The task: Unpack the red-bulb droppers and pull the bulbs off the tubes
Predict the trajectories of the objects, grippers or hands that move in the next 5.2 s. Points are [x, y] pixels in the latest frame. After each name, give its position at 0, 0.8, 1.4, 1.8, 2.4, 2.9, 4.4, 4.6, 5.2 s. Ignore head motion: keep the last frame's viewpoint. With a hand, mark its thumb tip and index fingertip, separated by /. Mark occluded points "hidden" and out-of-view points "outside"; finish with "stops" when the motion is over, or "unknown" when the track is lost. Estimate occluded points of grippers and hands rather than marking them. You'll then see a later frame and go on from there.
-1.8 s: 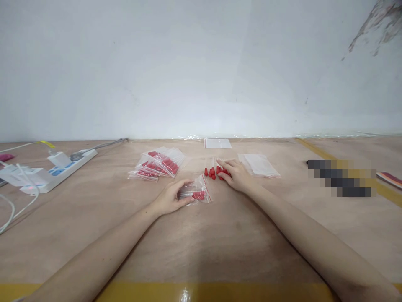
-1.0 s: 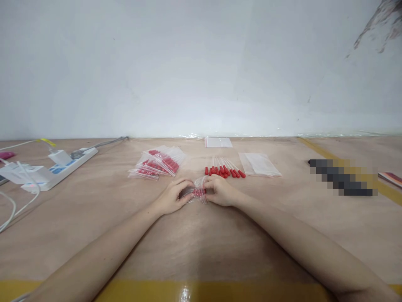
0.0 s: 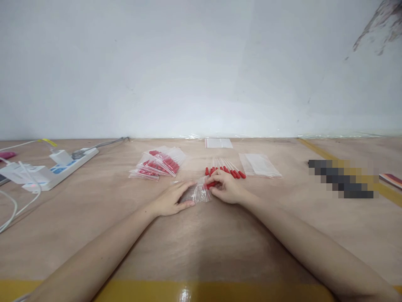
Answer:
clear zip bag: [195, 193] [195, 191] [195, 192] [196, 192] [198, 196] [259, 158] [258, 162] stops
clear zip bag: [165, 164] [165, 164] [165, 164] [165, 164] [165, 164] [165, 165] [186, 179] stops
pair of red-bulb droppers: [209, 185] [233, 166] [229, 170] hidden hidden hidden hidden hidden hidden
right hand: [211, 189]/[204, 187] [231, 168]/[231, 166] [227, 171]/[227, 170] [203, 191]/[210, 192] [205, 190]/[211, 189] [265, 165]/[278, 158] [198, 191]/[198, 191] [198, 192]/[196, 193] [192, 190]/[191, 192]

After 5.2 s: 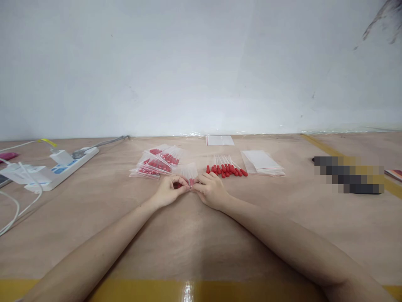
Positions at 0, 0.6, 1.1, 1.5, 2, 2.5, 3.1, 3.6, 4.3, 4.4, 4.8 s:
clear zip bag: [188, 177] [188, 182] [199, 204] [197, 202] [199, 199] [198, 199] [196, 199] stops
red-bulb dropper: hidden hidden hidden [203, 193] [203, 192] [209, 184] [210, 152] [203, 170] stops
left hand: [191, 187]/[188, 190] [184, 180]/[185, 182] [193, 204]/[197, 191] [192, 201]/[195, 189] [193, 200]/[197, 193] [192, 207]/[195, 189] [187, 191]/[190, 187] [190, 195]/[193, 192] [196, 204]/[201, 192] stops
right hand: [194, 189]/[192, 190] [197, 197]/[196, 201] [215, 194]/[213, 193] [208, 194]/[211, 191] [207, 196]/[208, 188] [212, 188]/[209, 185] [212, 155]/[209, 154] [205, 171]/[202, 173] [209, 192]/[205, 194] [209, 192]/[206, 195] [207, 201]/[202, 199]

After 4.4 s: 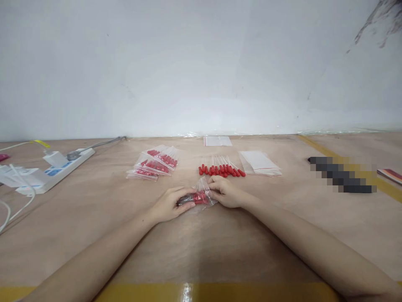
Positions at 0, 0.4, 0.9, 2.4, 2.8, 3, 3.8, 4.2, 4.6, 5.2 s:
pair of red-bulb droppers: [198, 196] [199, 197] [210, 187] [217, 165] [209, 168] [211, 168] hidden hidden hidden hidden
red-bulb dropper: hidden hidden [200, 201] [199, 202] [199, 202] [199, 202] [200, 205] [213, 191] [249, 152] [236, 169]
left hand: [194, 204]/[198, 192] [194, 204]/[198, 191] [193, 207]/[198, 191] [193, 209]/[197, 192] [193, 208]/[198, 192] [193, 209]/[197, 192] [192, 216]/[198, 193] [192, 215]/[198, 192] [194, 204]/[198, 194] [200, 209]/[208, 199]
right hand: [207, 193]/[204, 196] [206, 202]/[200, 200] [213, 184]/[213, 187] [214, 166]/[217, 169] [206, 170]/[206, 169] [210, 171]/[209, 168] [209, 211]/[202, 206] [218, 191]/[217, 191] [252, 156]/[253, 154] [236, 171]/[237, 167]

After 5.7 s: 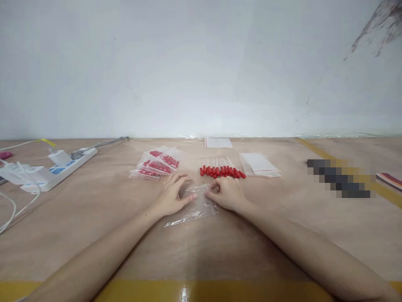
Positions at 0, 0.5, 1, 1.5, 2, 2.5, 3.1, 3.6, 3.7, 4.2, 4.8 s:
clear zip bag: [192, 206] [249, 155] [258, 162] stops
clear zip bag: [170, 159] [170, 160] [170, 160] [185, 191] [187, 183] [187, 181] [187, 179] [192, 191] [195, 192] stops
left hand: [194, 193]/[192, 180] [172, 160]/[164, 155] [164, 155]/[166, 153] [179, 194]/[177, 194] [196, 197]/[193, 197] [194, 194]/[192, 197] [192, 189]/[191, 193] [191, 188]/[193, 183] [191, 194]/[196, 182] [195, 208]/[196, 189] [194, 205]/[192, 193]
right hand: [206, 192]/[213, 191] [259, 154]/[271, 146] [264, 163]/[276, 158] [199, 218]/[197, 203] [201, 190]/[199, 192] [201, 191]/[200, 193] [196, 192]/[196, 194] [210, 201]/[211, 203] [211, 197]/[213, 199] [214, 193]/[207, 193] [204, 202]/[203, 187]

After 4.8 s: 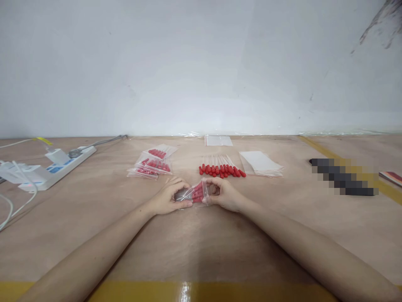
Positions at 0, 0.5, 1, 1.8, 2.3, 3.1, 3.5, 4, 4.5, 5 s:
small bunch of red-bulb droppers: [197, 192] [198, 192] [198, 193] [203, 195] [213, 195] [242, 148] [221, 164] [201, 162] [195, 170] hidden
left hand: [192, 205]/[190, 192] [192, 205]/[192, 190] [191, 205]/[194, 185] [191, 208]/[194, 185] [191, 208]/[194, 185] [190, 208]/[193, 185] [190, 208]/[192, 185] [190, 208]/[192, 186] [190, 193]/[189, 175] [195, 167]/[196, 163]
right hand: [203, 202]/[202, 187] [203, 194]/[202, 190] [200, 196]/[201, 189] [203, 203]/[204, 197] [214, 197]/[214, 188] [244, 149]/[246, 148] [221, 165]/[220, 165] [201, 163]/[198, 163] [190, 172]/[197, 169] [215, 184]/[215, 185]

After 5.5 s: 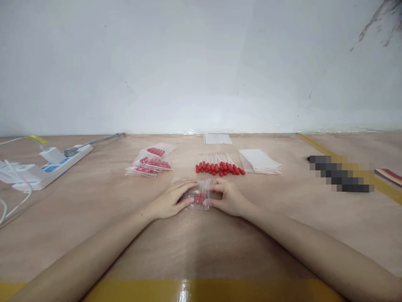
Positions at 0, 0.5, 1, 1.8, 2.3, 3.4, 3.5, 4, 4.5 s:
clear zip bag: [193, 195] [194, 195] [193, 196] [189, 198] [190, 199] [258, 160] stops
clear zip bag of red droppers: [158, 151] [158, 151] [158, 151] [158, 151] [158, 151] [158, 151] [158, 151] [162, 149] [182, 193]
pair of red-bulb droppers: [197, 198] [203, 198] [212, 187] [239, 167] stops
left hand: [193, 200]/[200, 186] [194, 203]/[198, 183] [192, 204]/[197, 182] [203, 209]/[207, 187] [203, 213]/[204, 182] [159, 159]/[161, 155] [157, 157]/[161, 154] [156, 149]/[161, 151] [193, 203]/[187, 212]
right hand: [205, 202]/[203, 194] [203, 205]/[205, 200] [215, 191]/[213, 186] [243, 167]/[237, 162] [209, 189]/[215, 187] [268, 154]/[285, 147] [262, 154]/[273, 146] [224, 194]/[224, 197] [219, 199]/[215, 195]

